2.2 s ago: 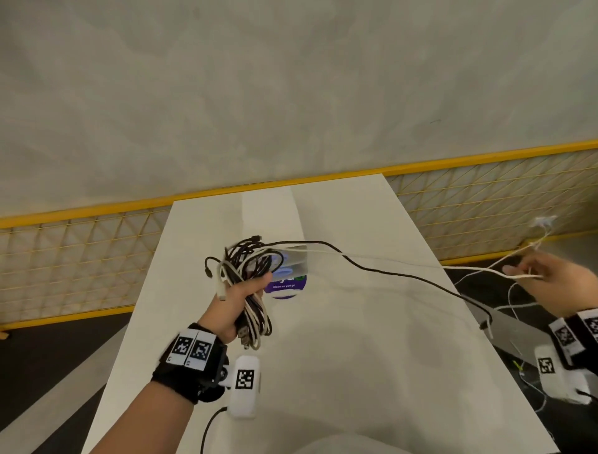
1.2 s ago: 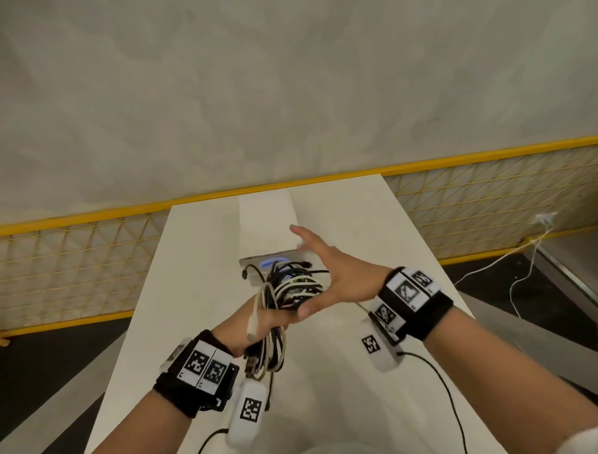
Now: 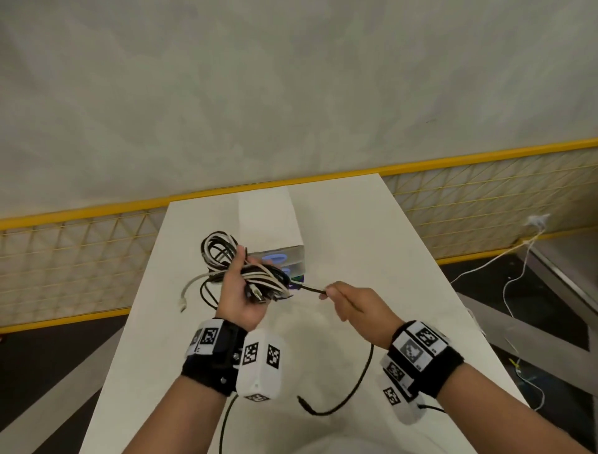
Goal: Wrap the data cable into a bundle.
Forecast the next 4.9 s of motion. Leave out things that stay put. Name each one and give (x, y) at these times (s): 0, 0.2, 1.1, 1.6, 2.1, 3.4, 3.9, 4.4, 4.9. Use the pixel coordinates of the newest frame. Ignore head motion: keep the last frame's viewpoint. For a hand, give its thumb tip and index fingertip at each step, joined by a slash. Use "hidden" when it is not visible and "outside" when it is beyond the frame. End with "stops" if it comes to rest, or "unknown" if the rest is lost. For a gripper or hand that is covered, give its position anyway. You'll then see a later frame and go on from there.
bundle of black and white data cables: (239, 269) (212, 262) (261, 292) (260, 285) (275, 287) (268, 296) (269, 285) (314, 210) (309, 285)
left hand: (243, 244)/(259, 260) (213, 241)/(222, 260) (279, 294)/(279, 296) (281, 263)/(294, 277) (287, 269)/(306, 259) (273, 288)/(306, 281) (276, 270)/(313, 286) (299, 286)/(310, 284) (283, 258)/(283, 258)
right hand: (330, 288)/(319, 296) (352, 310)/(341, 316) (271, 288)/(284, 283) (290, 278)/(279, 264) (267, 316)/(281, 256) (274, 329)/(260, 293) (268, 307)/(263, 281) (304, 231)/(306, 217) (323, 318)/(304, 290)

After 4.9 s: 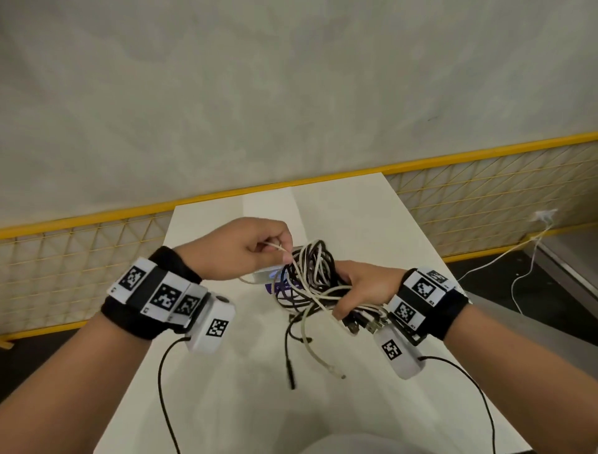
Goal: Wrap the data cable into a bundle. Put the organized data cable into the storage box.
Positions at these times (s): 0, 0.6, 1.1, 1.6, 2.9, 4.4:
bundle of black and white data cables: (316, 283) (298, 257) (353, 213) (339, 250) (312, 240) (293, 247)
left hand: (290, 257)/(290, 256) (273, 261)/(286, 263) (298, 300)/(298, 305) (331, 284)/(323, 291) (280, 213)/(313, 216) (300, 211)/(284, 206)
right hand: (331, 315)/(311, 288) (291, 287)/(282, 255) (332, 222)/(344, 208) (329, 265)/(330, 237) (289, 265)/(287, 249) (290, 282)/(287, 264)

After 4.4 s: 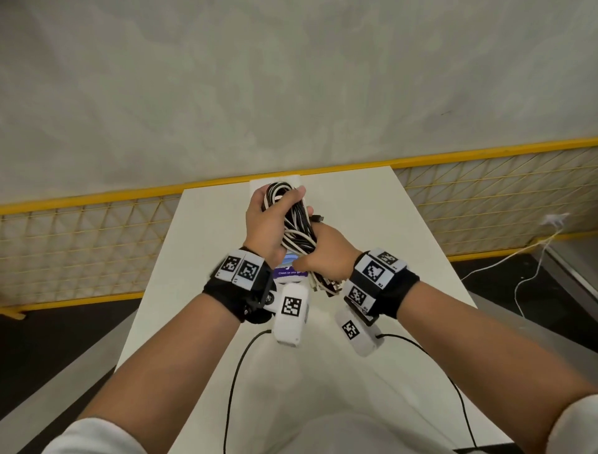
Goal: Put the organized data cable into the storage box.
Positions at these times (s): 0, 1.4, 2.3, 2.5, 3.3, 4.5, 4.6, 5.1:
bundle of black and white data cables: (296, 230) (306, 197) (309, 230) (312, 237) (288, 286) (281, 280) (284, 283) (282, 276)
clear drawer with blue handle: hidden (285, 260) (290, 288) (290, 294) (286, 298) (286, 298) (286, 298) (287, 284)
left hand: (304, 194)/(289, 189) (287, 256)/(292, 256) (295, 307)/(300, 308) (294, 314)/(298, 315) (258, 233)/(254, 219) (266, 248)/(268, 230) stops
right hand: (291, 264)/(289, 246) (305, 217)/(309, 187) (310, 250)/(313, 221) (312, 257)/(316, 228) (284, 311)/(291, 301) (290, 304)/(290, 281) (301, 318)/(292, 284) (278, 293)/(280, 269)

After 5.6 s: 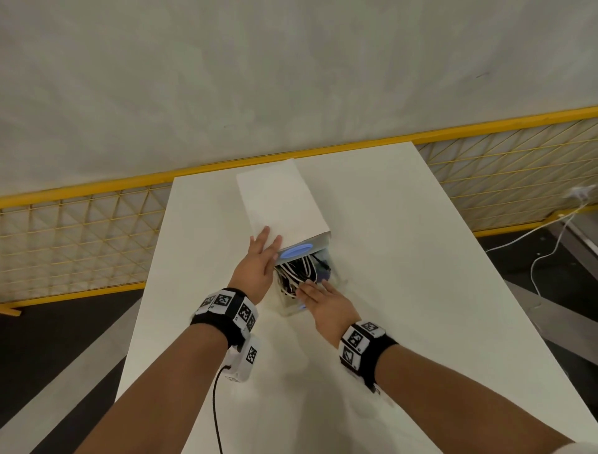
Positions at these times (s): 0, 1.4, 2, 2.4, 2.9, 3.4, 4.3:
white storage box with drawers: (285, 212) (296, 216) stops
clear drawer with blue handle: (304, 284) (306, 278) (305, 272) stops
left hand: (273, 255)/(280, 234) (276, 259)/(286, 240) (274, 258)/(287, 241) (273, 258)/(286, 241) (270, 242)/(257, 235) stops
right hand: (321, 326)/(305, 310) (315, 287)/(307, 286) (305, 275)/(301, 272) (304, 270)/(299, 269) (306, 270)/(301, 269) (307, 270)/(296, 269) (306, 268)/(297, 270)

